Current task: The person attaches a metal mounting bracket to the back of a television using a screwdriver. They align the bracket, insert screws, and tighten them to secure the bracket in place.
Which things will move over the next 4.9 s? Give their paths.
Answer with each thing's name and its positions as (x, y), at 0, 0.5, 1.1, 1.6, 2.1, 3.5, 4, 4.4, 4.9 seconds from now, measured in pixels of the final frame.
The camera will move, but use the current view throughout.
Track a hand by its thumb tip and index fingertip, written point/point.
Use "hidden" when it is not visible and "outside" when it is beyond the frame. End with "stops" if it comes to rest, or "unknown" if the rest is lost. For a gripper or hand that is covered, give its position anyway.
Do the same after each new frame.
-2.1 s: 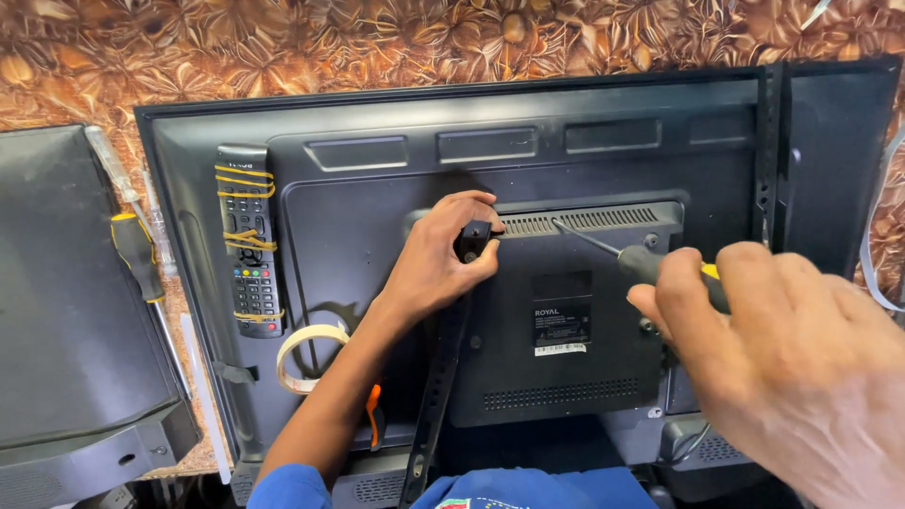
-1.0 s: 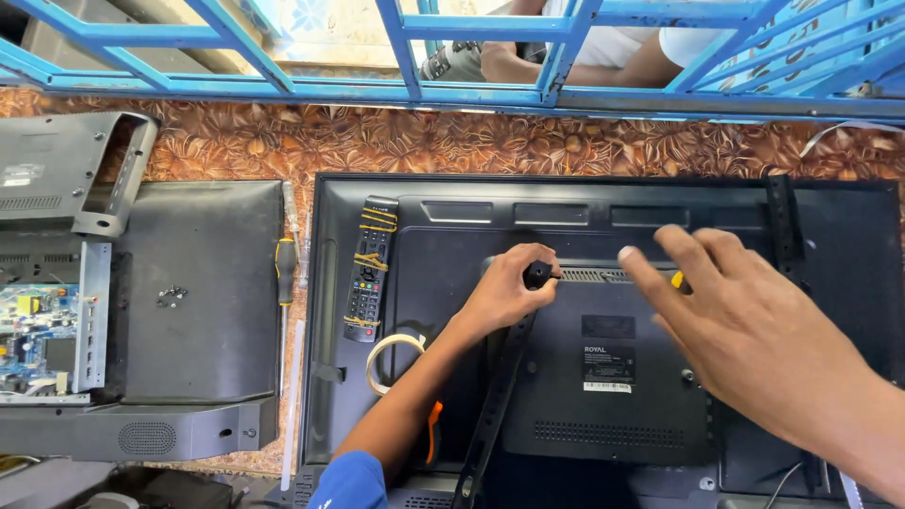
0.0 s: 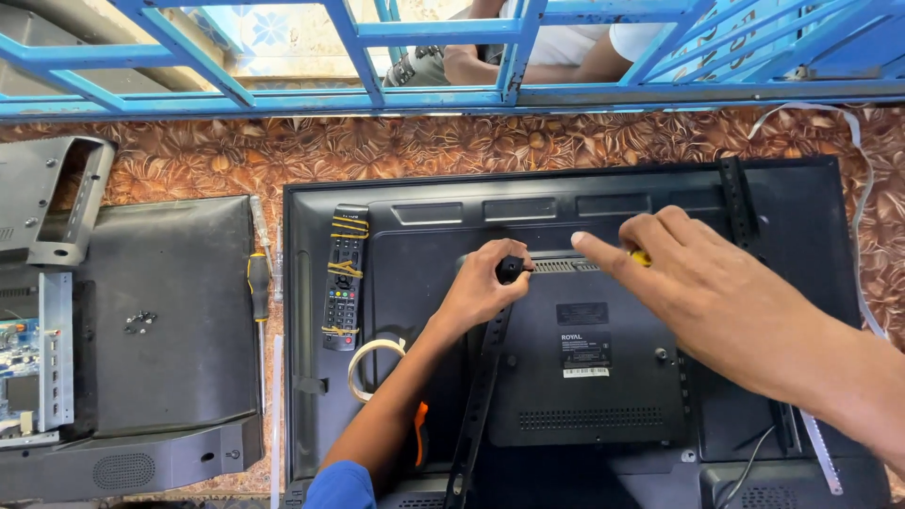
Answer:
right hand: (672, 274)/(592, 230) (618, 264)/(631, 212) (651, 260)/(626, 211) (627, 278)/(620, 204) (674, 260)/(615, 230) (697, 275)/(624, 251) (664, 269)/(641, 250) (652, 292)/(619, 261) (614, 262)/(621, 218)

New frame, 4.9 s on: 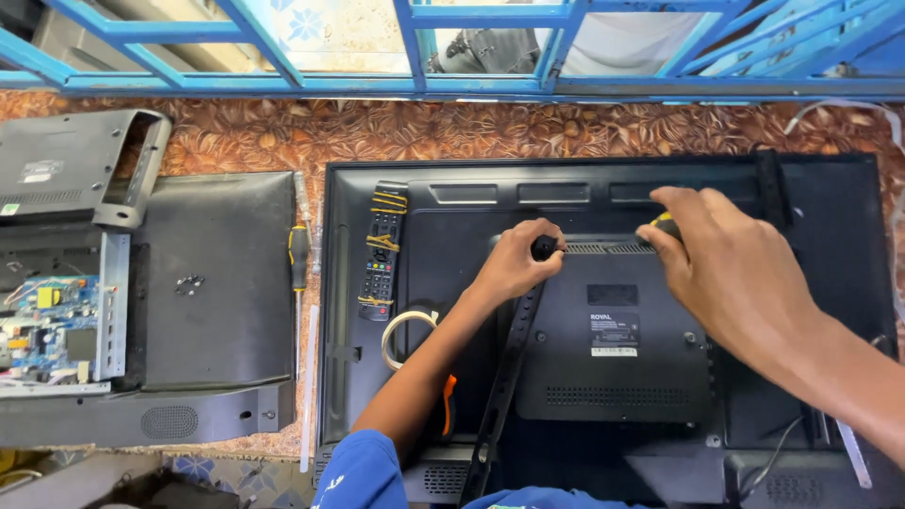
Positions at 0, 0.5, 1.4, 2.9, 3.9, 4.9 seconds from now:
long screwdriver with black and yellow handle: (645, 233) (660, 235) outside (761, 367) stops
black perforated metal mounting bracket: (508, 370) (508, 372) (497, 378) (548, 375) stops
left hand: (556, 255)/(561, 249) (562, 255)/(565, 250) (569, 270)/(553, 235) (558, 474)/(528, 410) (558, 467)/(528, 404) (558, 465)/(530, 409)
right hand: (651, 235)/(660, 193) (662, 239)/(671, 212) outside (717, 407)/(737, 375) stops

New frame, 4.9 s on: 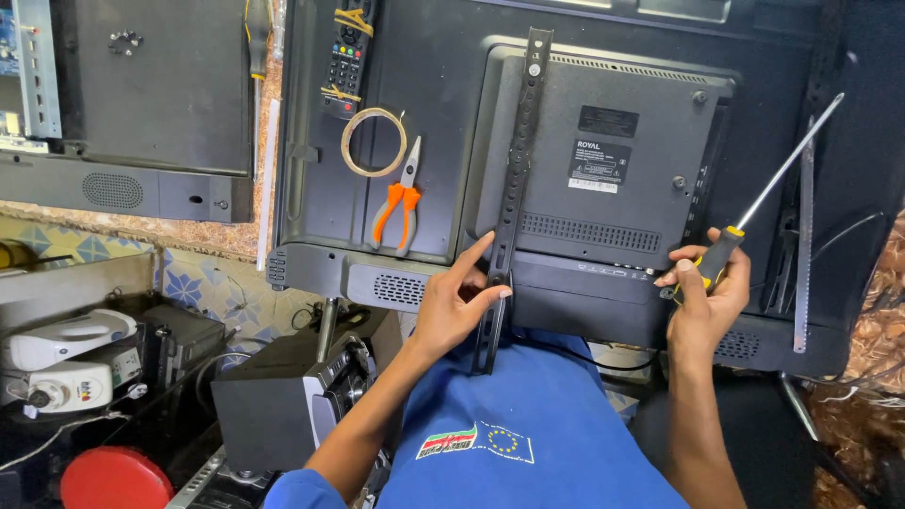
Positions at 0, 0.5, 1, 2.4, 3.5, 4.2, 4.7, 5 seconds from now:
long screwdriver with black and yellow handle: (741, 223) (739, 220) (742, 223) (732, 222) (722, 222) (549, 271) (549, 266) (550, 259)
black perforated metal mounting bracket: (513, 195) (514, 191) (515, 193) (509, 214) stops
left hand: (507, 288)/(490, 233) (511, 289)/(492, 231) (513, 294)/(490, 229) (447, 290)/(450, 259) (438, 305)/(471, 268) (461, 298)/(482, 272) (464, 307)/(477, 268) (463, 319)/(464, 254)
right hand: (683, 257)/(712, 232) (682, 256)/(709, 231) (684, 257)/(712, 234) (682, 258)/(705, 233) (674, 258)/(697, 244) (551, 304)/(551, 274) (551, 304)/(550, 274) (552, 293)/(555, 263)

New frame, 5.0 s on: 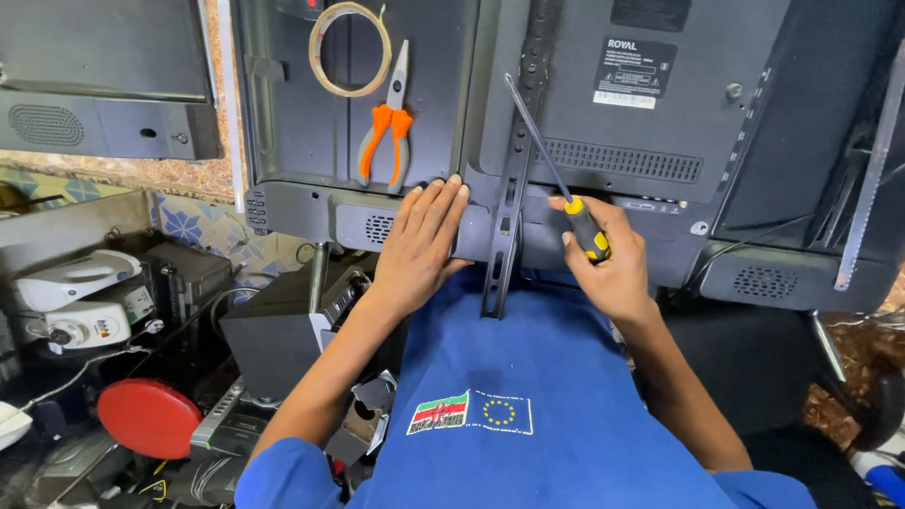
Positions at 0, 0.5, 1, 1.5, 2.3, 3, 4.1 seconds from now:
long screwdriver with black and yellow handle: (567, 195) (587, 164) (600, 146) (806, 188) (765, 209) outside outside
left hand: (467, 263)/(467, 191) (462, 264)/(465, 191) (465, 263)/(466, 192) (536, 268)/(556, 235) (564, 237)/(571, 198) (647, 273)/(633, 219) (746, 278)/(760, 249)
right hand: (568, 235)/(574, 200) (569, 206)/(580, 172) (577, 195)/(589, 158) (744, 230)/(779, 212) (720, 241)/(751, 231) outside outside

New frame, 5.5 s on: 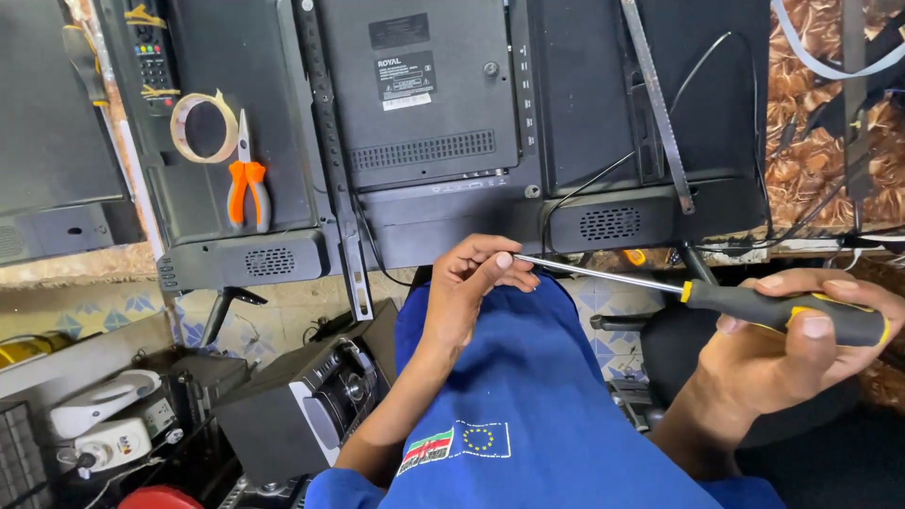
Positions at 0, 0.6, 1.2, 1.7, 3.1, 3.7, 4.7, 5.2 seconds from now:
long screwdriver with black and yellow handle: (693, 294) (656, 302) (465, 260) (258, 232) (228, 230) (192, 222) (194, 223) (203, 226)
left hand: (510, 256)/(519, 250) (487, 272)/(493, 262) (264, 224)/(261, 231) (334, 207)/(303, 197) (317, 200)/(313, 199) (317, 198)/(319, 196) stops
right hand: (806, 308)/(827, 286) (744, 326)/(786, 300) (521, 274)/(537, 267) (267, 239)/(307, 196) (222, 254)/(254, 216) (211, 252)/(181, 214) (206, 237)/(191, 197) (253, 266)/(161, 221)

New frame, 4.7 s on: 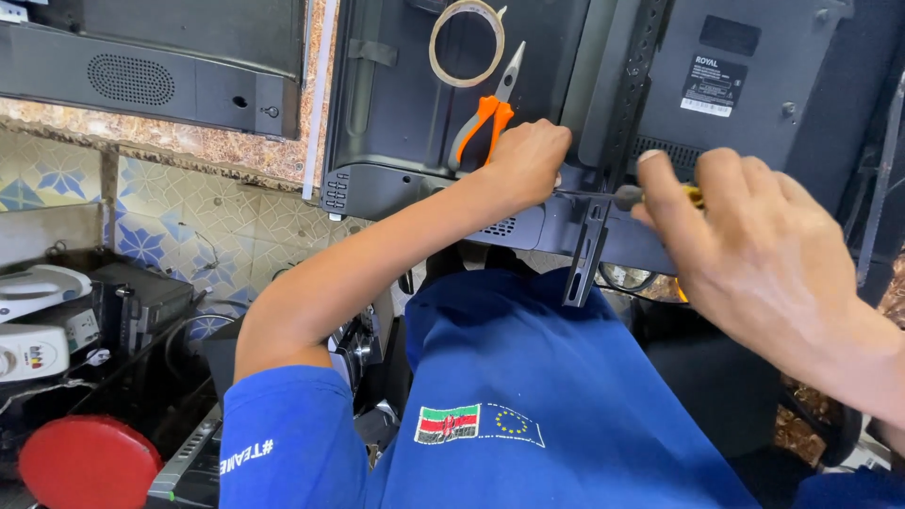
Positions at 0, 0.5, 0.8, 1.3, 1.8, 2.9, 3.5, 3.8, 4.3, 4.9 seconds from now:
long screwdriver with black and yellow handle: (632, 198) (647, 205) (655, 199) (641, 201) (670, 197) (642, 204) (661, 212) (674, 210) (652, 207) (668, 200)
right hand: (648, 219)/(661, 173) (663, 260)/(618, 187) (668, 226)/(637, 180) (667, 236)/(674, 207) (691, 234)/(658, 190) (676, 245)/(657, 168) (706, 251)/(635, 186) (709, 252)/(655, 193) (668, 230)/(684, 197) (682, 225)/(679, 199)

